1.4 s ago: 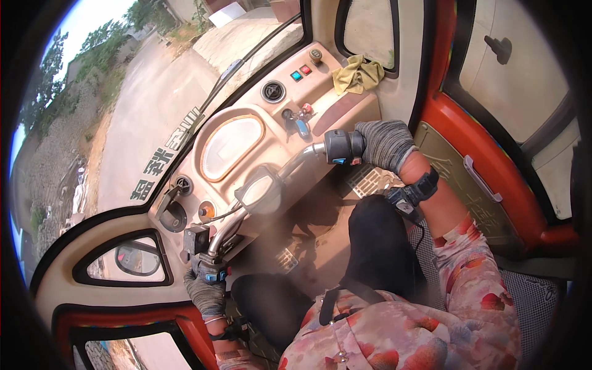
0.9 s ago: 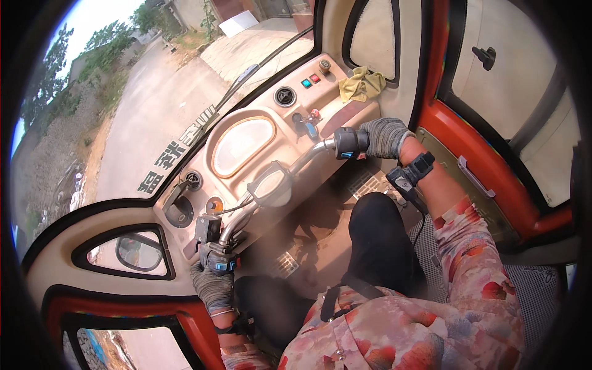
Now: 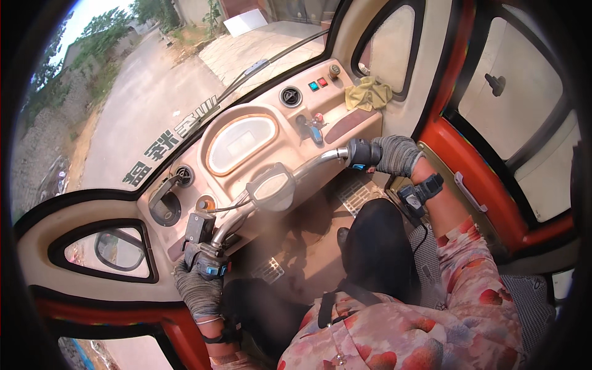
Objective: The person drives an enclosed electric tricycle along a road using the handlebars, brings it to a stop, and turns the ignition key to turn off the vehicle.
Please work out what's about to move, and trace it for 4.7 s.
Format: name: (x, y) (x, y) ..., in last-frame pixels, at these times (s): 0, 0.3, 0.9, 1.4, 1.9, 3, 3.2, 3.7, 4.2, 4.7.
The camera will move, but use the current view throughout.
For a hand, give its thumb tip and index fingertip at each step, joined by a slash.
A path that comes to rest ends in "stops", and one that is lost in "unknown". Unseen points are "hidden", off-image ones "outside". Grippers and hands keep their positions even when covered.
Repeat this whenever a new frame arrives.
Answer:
ignition key bunch with blue fob: (313, 129) (313, 129) (313, 129) (313, 129) (313, 129) (313, 129) (313, 129) (324, 112) (338, 94) (352, 75)
left hand: (216, 260)/(195, 252) (217, 256)/(196, 252) (213, 264)/(195, 255) (209, 265)/(195, 257) (215, 260)/(187, 253) (214, 266)/(194, 260) (214, 268)/(194, 261) (223, 267)/(198, 263) stops
right hand: (368, 175)/(374, 154) (368, 172)/(377, 152) (363, 170)/(374, 152) (365, 174)/(374, 157) (377, 175)/(377, 157) (196, 252)/(195, 250) (196, 254)/(193, 252) (307, 130)/(304, 122) (307, 131)/(306, 123) (349, 60)/(352, 67)

